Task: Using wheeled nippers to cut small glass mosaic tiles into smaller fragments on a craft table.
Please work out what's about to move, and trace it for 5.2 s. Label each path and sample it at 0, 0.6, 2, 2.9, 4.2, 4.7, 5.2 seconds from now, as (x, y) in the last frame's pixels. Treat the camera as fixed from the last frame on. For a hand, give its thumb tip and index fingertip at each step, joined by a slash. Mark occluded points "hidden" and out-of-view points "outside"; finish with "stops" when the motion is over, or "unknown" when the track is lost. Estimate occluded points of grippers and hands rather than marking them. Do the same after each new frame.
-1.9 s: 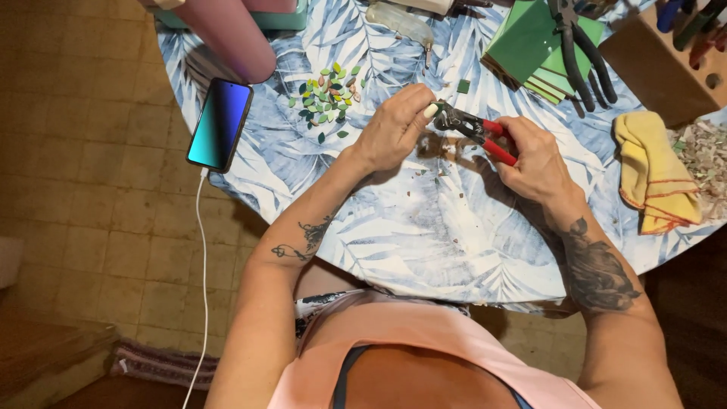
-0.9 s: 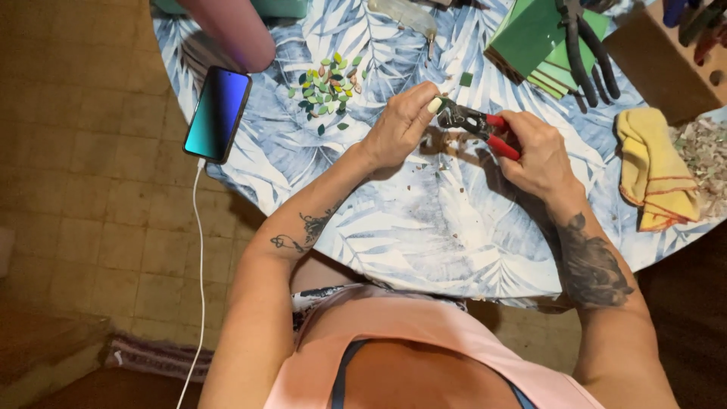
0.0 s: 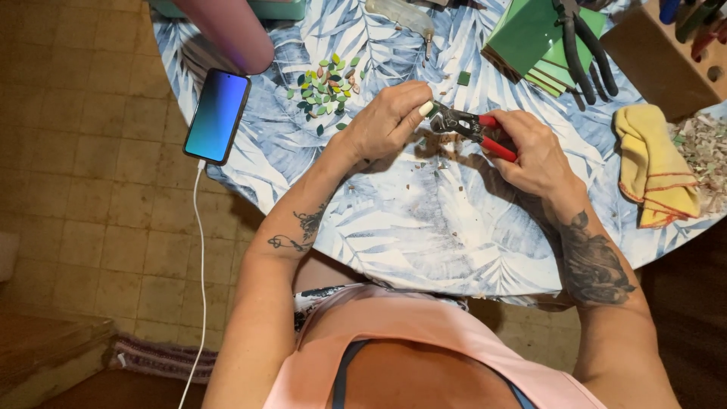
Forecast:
left hand: (424, 103)/(429, 115) (427, 106)/(425, 120) (426, 108)/(429, 114) (428, 103)/(429, 116) (425, 114)/(437, 117) (425, 102)/(418, 112) (419, 109)/(409, 118)
right hand: (491, 155)/(489, 116) (492, 156)/(487, 116) (493, 150)/(492, 119) (491, 153)/(490, 118) (494, 146)/(494, 127) (495, 150)/(491, 122) (483, 156)/(482, 131)

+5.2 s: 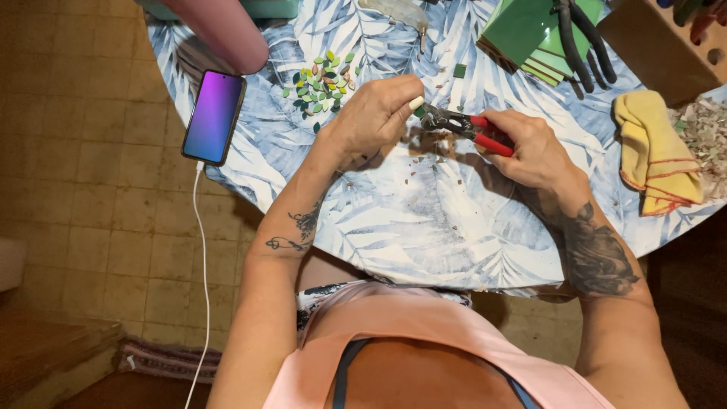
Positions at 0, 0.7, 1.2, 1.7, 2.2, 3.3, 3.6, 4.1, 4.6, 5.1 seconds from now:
small dark green glass tile: (421, 111) (419, 120) (426, 107) (434, 101) (435, 102) (430, 96) (432, 97) (433, 97) (435, 105) (435, 104)
left hand: (413, 101)/(403, 111) (405, 116)/(402, 116) (422, 99)/(409, 114) (427, 98)/(421, 114) (426, 102)/(421, 111) (422, 92)/(414, 108) (425, 94)/(420, 109) (427, 95)/(422, 109) (426, 98)/(425, 117) (426, 98)/(423, 118)
right hand: (480, 147)/(479, 122) (483, 153)/(477, 117) (486, 146)/(478, 118) (487, 149)/(486, 114) (493, 143)/(488, 114) (483, 142)/(481, 112) (487, 142)/(483, 108) (488, 142)/(485, 110) (491, 144)/(488, 118) (494, 144)/(490, 114)

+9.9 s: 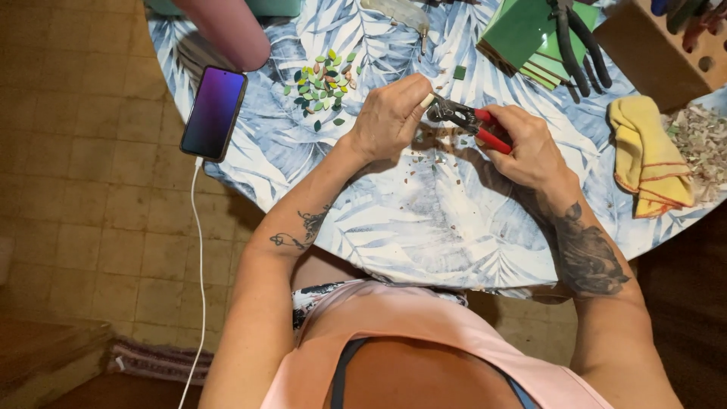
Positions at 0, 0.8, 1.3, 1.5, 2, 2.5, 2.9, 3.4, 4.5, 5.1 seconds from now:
red-handled wheeled nippers: (469, 120) (474, 119) (474, 120) (474, 120) (468, 120) (466, 124) (470, 124) (473, 118) (527, 65) (479, 115)
small dark green glass tile: (434, 99) (436, 98) (434, 96) (434, 98) (431, 102) (428, 108) (431, 104) (433, 100) (435, 83) (432, 85)
left hand: (428, 97)/(419, 108) (429, 99)/(427, 108) (426, 97)/(424, 109) (428, 100)/(423, 111) (418, 102)/(413, 115) (417, 112)/(404, 118) (421, 103)/(414, 113) (425, 99)/(423, 111) (426, 88)/(436, 103) (419, 88)/(428, 104)
right hand: (482, 142)/(481, 110) (486, 143)/(486, 114) (493, 137)/(489, 124) (499, 140)/(487, 123) (482, 143)/(481, 108) (478, 146)/(476, 113) (486, 143)/(479, 117) (487, 144)/(486, 105) (502, 102)/(488, 99) (474, 141)/(484, 111)

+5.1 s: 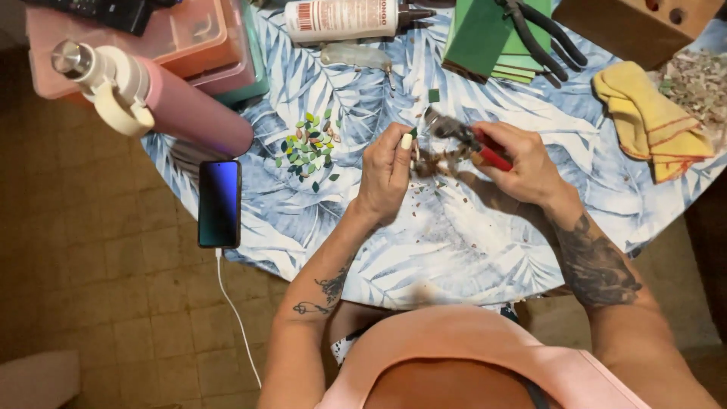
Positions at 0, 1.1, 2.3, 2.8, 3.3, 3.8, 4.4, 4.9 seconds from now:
red-handled wheeled nippers: (467, 137) (451, 144) (454, 150) (454, 149) (462, 149) (457, 152) (458, 152) (459, 147)
left hand: (402, 140)/(415, 149) (400, 137)/(398, 156) (407, 144)/(402, 154) (402, 136)/(398, 155) (411, 141)/(408, 156) (408, 142)/(403, 158) (409, 146)/(404, 159) (410, 139)/(412, 153)
right hand: (470, 163)/(471, 132) (465, 174)/(460, 135) (475, 174)/(470, 140) (473, 176)/(466, 141) (481, 169)/(475, 150) (475, 176)/(464, 141) (481, 176)/(467, 141) (478, 173)/(471, 140)

